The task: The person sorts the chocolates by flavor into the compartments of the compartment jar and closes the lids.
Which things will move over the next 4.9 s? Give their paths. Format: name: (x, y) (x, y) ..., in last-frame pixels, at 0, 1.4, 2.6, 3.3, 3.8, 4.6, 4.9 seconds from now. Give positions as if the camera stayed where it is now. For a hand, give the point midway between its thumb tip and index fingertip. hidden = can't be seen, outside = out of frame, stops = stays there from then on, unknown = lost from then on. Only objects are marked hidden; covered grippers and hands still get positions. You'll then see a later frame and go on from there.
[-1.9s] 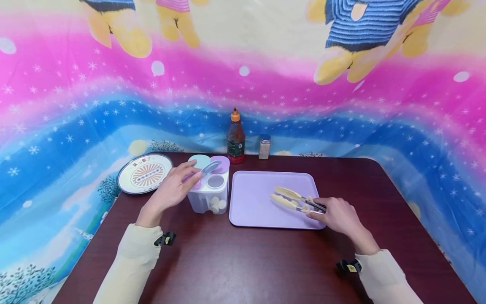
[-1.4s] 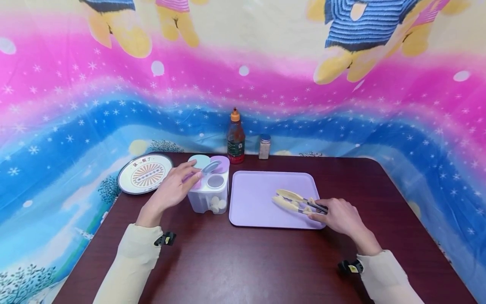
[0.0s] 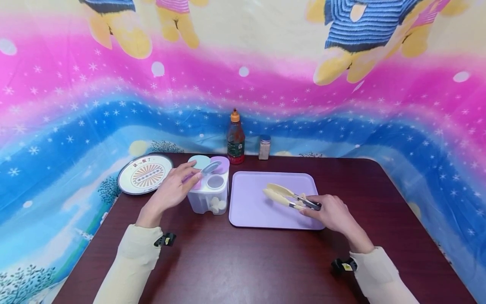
cream-tipped metal tongs: (294, 199) (256, 188) (239, 185) (255, 185) (275, 188) (300, 199) (307, 203)
small white chocolate: (269, 191) (230, 179) hidden hidden hidden hidden hidden
right hand: (305, 205) (270, 194) (254, 192) (269, 191) (288, 195) (313, 204) (319, 208)

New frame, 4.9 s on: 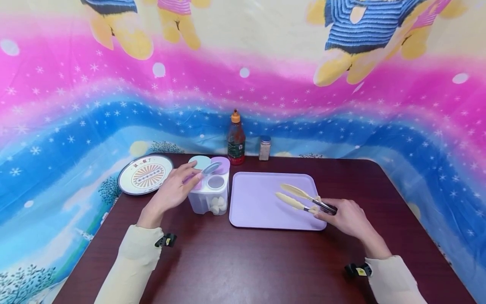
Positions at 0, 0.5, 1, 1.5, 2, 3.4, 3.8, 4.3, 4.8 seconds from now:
cream-tipped metal tongs: (307, 203) (314, 209) (319, 214) (318, 213) (307, 207) (271, 191) (259, 188) (246, 187) (242, 186)
small white chocolate: hidden (295, 205) (294, 205) (293, 204) (283, 197) (245, 179) (234, 177) (220, 177) hidden
right hand: (319, 208) (326, 214) (332, 219) (330, 218) (320, 212) (284, 198) (273, 195) (260, 193) (256, 192)

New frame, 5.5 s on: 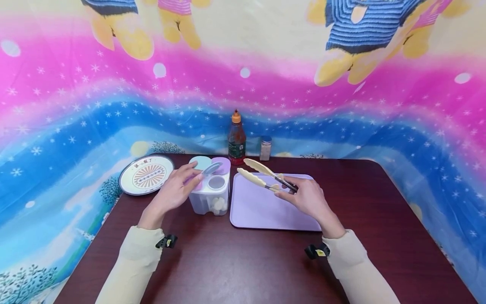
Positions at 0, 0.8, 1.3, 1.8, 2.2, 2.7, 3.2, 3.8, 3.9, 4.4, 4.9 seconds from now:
cream-tipped metal tongs: (268, 180) (297, 175) (316, 172) (329, 177) (334, 181) (338, 185) (338, 187) stops
right hand: (281, 186) (307, 181) (321, 182) (336, 184) (343, 186) (346, 189) (345, 191) (345, 194) (346, 195) (336, 185) (313, 187)

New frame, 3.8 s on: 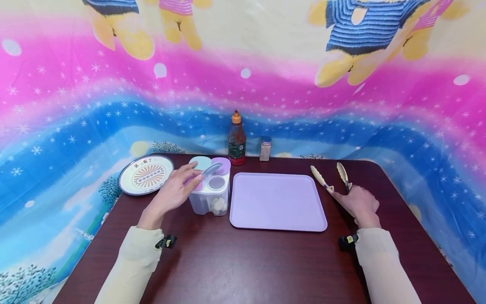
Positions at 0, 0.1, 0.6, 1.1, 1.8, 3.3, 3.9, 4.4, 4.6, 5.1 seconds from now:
right hand: (345, 195) (346, 196) (336, 186) (313, 187) (291, 185) (248, 177) (233, 172) (226, 168) (225, 169) (225, 174)

